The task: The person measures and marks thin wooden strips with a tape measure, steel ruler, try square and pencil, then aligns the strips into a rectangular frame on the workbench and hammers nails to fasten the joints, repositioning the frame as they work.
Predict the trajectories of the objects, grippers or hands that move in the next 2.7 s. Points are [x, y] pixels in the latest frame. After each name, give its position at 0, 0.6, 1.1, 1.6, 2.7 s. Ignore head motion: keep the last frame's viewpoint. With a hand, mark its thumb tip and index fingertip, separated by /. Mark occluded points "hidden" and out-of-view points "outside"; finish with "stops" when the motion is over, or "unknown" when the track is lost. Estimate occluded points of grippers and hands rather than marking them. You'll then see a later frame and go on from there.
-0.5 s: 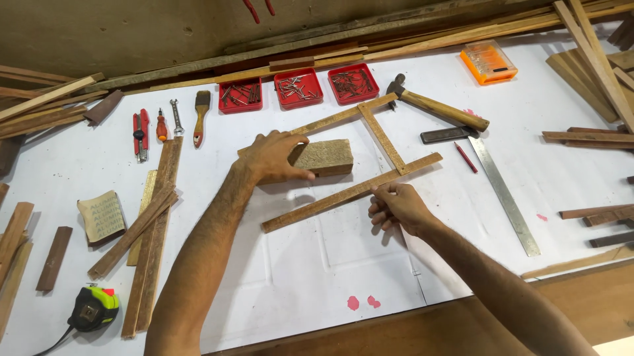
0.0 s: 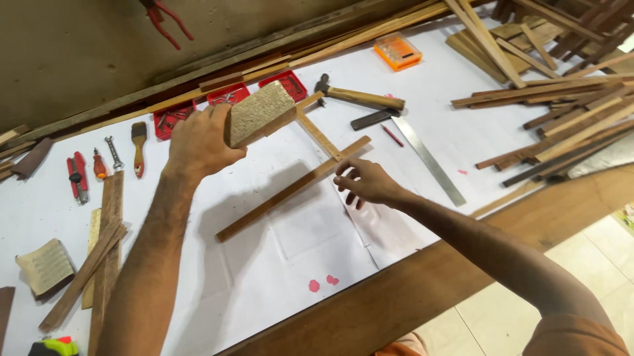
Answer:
thick rectangular wooden block: [253, 117] [414, 170] [427, 177] [427, 123] [425, 106]
left hand: [244, 151]/[229, 109] [391, 193]/[400, 155] [398, 194]/[418, 157] [393, 155]/[391, 128] [332, 172]/[312, 137]
right hand: [336, 180]/[339, 181] [430, 191]/[458, 147] [430, 204]/[444, 160] [431, 157]/[457, 133] [375, 146]/[380, 129]

